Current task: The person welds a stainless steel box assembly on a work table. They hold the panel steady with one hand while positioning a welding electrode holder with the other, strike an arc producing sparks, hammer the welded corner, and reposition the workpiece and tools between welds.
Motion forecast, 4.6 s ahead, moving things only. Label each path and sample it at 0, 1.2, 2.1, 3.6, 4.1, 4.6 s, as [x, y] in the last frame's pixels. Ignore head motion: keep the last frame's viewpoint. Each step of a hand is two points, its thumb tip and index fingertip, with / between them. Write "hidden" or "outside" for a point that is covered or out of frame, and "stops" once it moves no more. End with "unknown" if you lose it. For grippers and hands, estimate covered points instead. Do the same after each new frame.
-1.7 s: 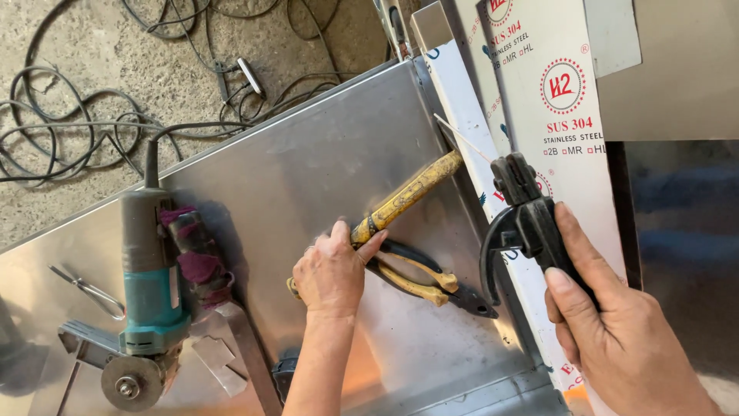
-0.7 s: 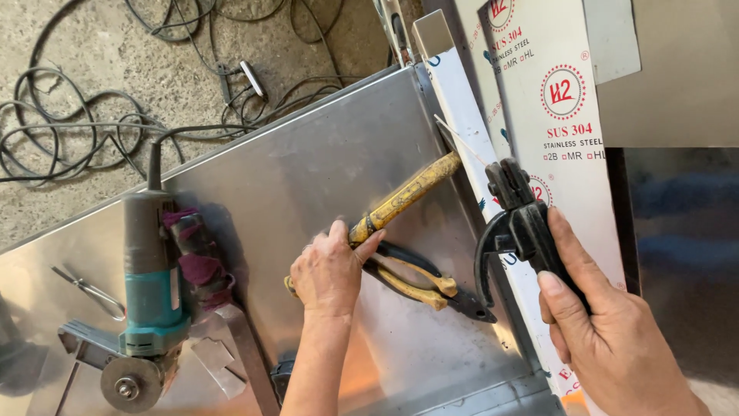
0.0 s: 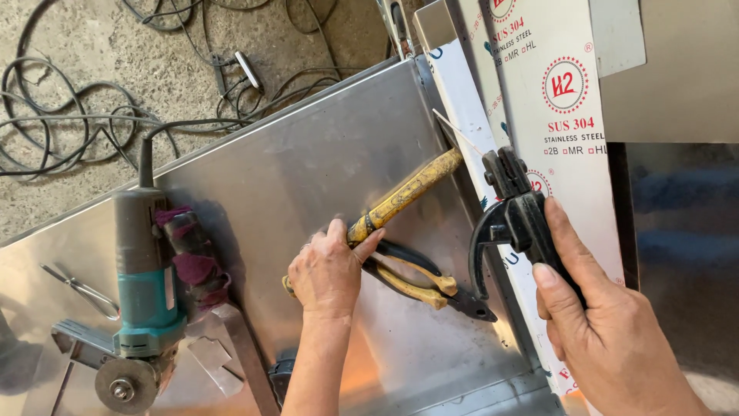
black welding electrode holder with rod: [530, 224] [529, 222] [536, 225] [624, 292] [633, 317] [638, 325]
hammer with yellow handle: [389, 207] [390, 206] [389, 207] [379, 212] [375, 211] [388, 233]
left hand: [380, 234]/[340, 246] [381, 233]/[340, 244] [381, 233]/[340, 244] [377, 233]/[338, 242] [377, 231]/[334, 237] [385, 257]/[343, 248]
right hand: [540, 283]/[552, 220] [538, 280]/[550, 218] [548, 282]/[561, 217] [634, 355]/[671, 281] [640, 372]/[674, 301] [643, 381]/[675, 307]

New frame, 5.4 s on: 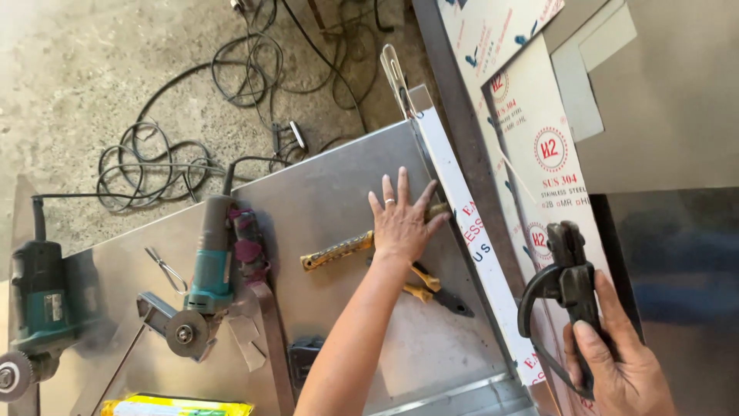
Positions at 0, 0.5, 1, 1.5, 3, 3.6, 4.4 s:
black welding electrode holder with rod: [576, 291] [587, 281] [638, 285] [559, 281] [600, 260] [586, 272] [548, 276]
pliers with yellow and black handles: [426, 289] [426, 289] [426, 289] [426, 289] [423, 283] [378, 337] [379, 333]
left hand: [448, 216]/[433, 179] [445, 222]/[430, 185] [385, 241]/[357, 232] [532, 286]/[537, 313] [420, 277]/[400, 252] [381, 328]/[370, 295] [375, 258]/[349, 252]
right hand: [584, 336]/[602, 285] [581, 322]/[617, 267] [623, 341]/[651, 276] [537, 348]/[552, 271] [581, 294]/[600, 261] [569, 311]/[568, 297] [545, 313]/[547, 261]

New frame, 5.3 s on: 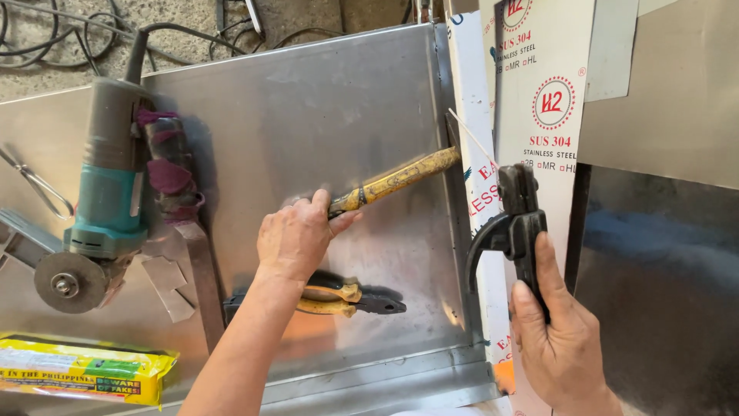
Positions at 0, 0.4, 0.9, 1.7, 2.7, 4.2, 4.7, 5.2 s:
black welding electrode holder with rod: [525, 238] [522, 225] [516, 214] [517, 208] [521, 211] [531, 276] [619, 275] [575, 225]
hammer with yellow handle: [369, 193] [372, 192] [372, 194] [372, 193] [373, 193] [376, 220] [348, 257] [336, 246]
left hand: [359, 217]/[320, 212] [359, 216]/[320, 213] [361, 218]/[323, 210] [360, 217]/[322, 213] [360, 217]/[322, 206] [366, 243]/[331, 225] [332, 270]/[300, 251] [453, 238]/[474, 205]
right hand: [518, 292]/[542, 239] [516, 283]/[542, 229] [515, 272]/[539, 213] [515, 264]/[537, 206] [516, 270]/[540, 211] [533, 335]/[557, 282] [596, 317]/[656, 263] [551, 264]/[594, 231]

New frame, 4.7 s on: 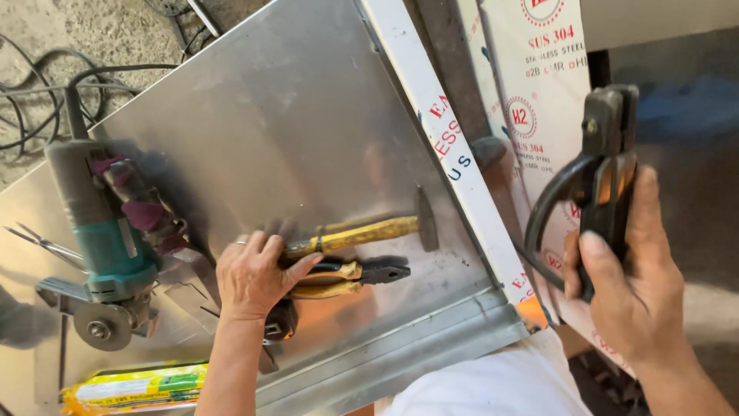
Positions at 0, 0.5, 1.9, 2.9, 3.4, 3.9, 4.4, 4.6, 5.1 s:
black welding electrode holder with rod: [605, 188] [562, 139] [660, 271] [655, 349] [654, 367] [660, 325] [640, 283] [634, 273] [534, 238]
hammer with yellow handle: [335, 242] [319, 234] [319, 234] [319, 234] [319, 234] [319, 234] [320, 238] [320, 230] [320, 192]
left hand: [320, 259]/[284, 250] [428, 195]/[440, 153] [431, 203]/[432, 156] [470, 269]/[479, 235] [474, 305]/[495, 278] [476, 303]/[493, 281] [375, 253]/[366, 227] [351, 245]/[337, 221] [356, 186]/[331, 164]
right hand: [589, 243]/[645, 164] [543, 191]/[588, 138] [606, 294]/[610, 295] [604, 361]/[605, 360] [603, 375]/[602, 374] [609, 343]/[611, 339] [601, 322]/[604, 301] [605, 320]/[615, 292] [547, 299]/[562, 239]

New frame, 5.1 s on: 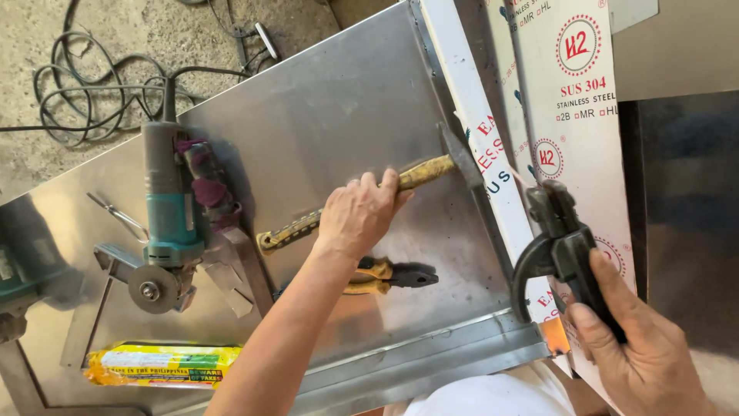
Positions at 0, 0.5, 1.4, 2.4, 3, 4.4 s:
black welding electrode holder with rod: [572, 257] [529, 230] [526, 213] [517, 204] [517, 202] [550, 281]
hammer with yellow handle: [366, 199] [363, 192] [366, 207] [367, 206] [368, 205] [347, 147]
left hand: [406, 193]/[385, 172] [410, 190]/[390, 170] [405, 195]/[401, 161] [406, 197]/[401, 162] [406, 197]/[401, 162] [397, 137]/[391, 104]
right hand: [580, 316]/[599, 259] [536, 282]/[549, 225] [529, 260]/[545, 207] [522, 255]/[535, 202] [521, 251]/[533, 199] [558, 321]/[579, 277]

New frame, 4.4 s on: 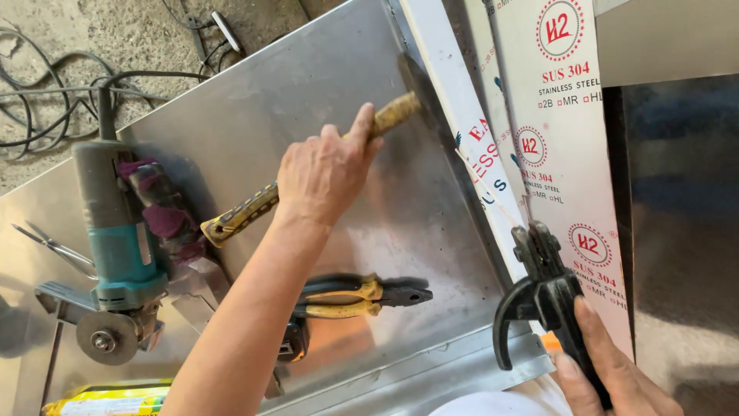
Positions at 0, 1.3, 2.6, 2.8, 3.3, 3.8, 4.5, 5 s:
black welding electrode holder with rod: [558, 303] [551, 274] [532, 260] [530, 258] [528, 254] [527, 254] [645, 306] [692, 383]
hammer with yellow handle: [321, 164] [310, 209] [310, 209] [310, 209] [310, 209] [310, 209] [317, 211] [361, 203]
left hand: [378, 147]/[368, 110] [452, 214]/[460, 171] [481, 286]/[434, 219] [479, 286]/[434, 221] [476, 281]/[435, 221] [478, 279]/[432, 223] [327, 210]/[310, 185] [368, 201]/[355, 174]
right hand: [570, 348]/[590, 299] [556, 329]/[572, 269] [536, 317]/[550, 255] [536, 314]/[549, 254] [534, 310]/[547, 251] [536, 312]/[547, 255] [631, 377]/[684, 314] outside

